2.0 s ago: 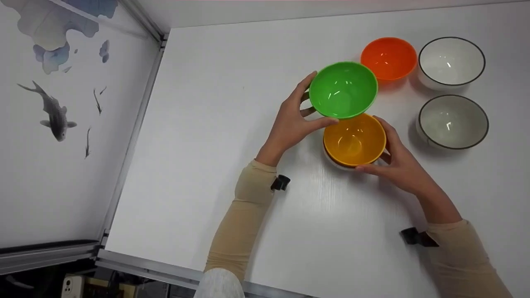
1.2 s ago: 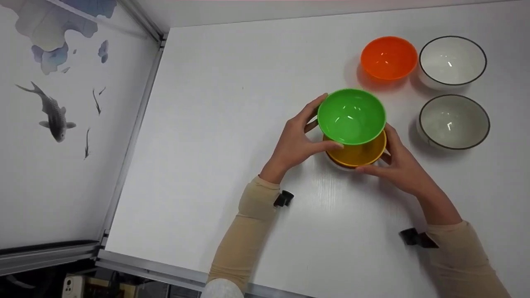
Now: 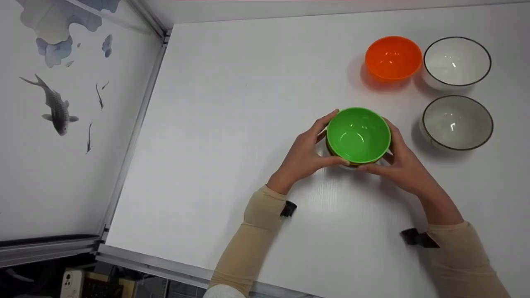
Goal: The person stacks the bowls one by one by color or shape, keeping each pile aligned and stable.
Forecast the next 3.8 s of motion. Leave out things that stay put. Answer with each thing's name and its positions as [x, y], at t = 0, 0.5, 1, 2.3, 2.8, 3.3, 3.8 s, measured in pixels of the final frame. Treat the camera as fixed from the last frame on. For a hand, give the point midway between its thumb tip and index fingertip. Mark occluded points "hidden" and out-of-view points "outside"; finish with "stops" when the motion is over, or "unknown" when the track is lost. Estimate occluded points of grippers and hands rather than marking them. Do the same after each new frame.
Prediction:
right hand: [369, 143] [370, 143] [369, 143] [412, 126] [468, 107] [479, 112] [472, 118]

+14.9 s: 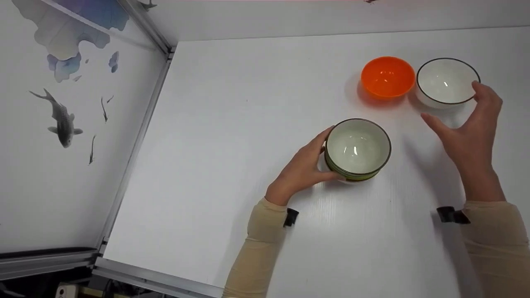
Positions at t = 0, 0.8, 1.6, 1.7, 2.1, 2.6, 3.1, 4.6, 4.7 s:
white ceramic bowl with dark rim: [448, 82] [448, 82] [448, 82] [448, 82] [447, 81] [448, 81] [447, 83] [433, 95] [430, 97]
right hand: [449, 100] [461, 93] [453, 92] [453, 91] [452, 87] [452, 86] [452, 86] [444, 101] [441, 104]

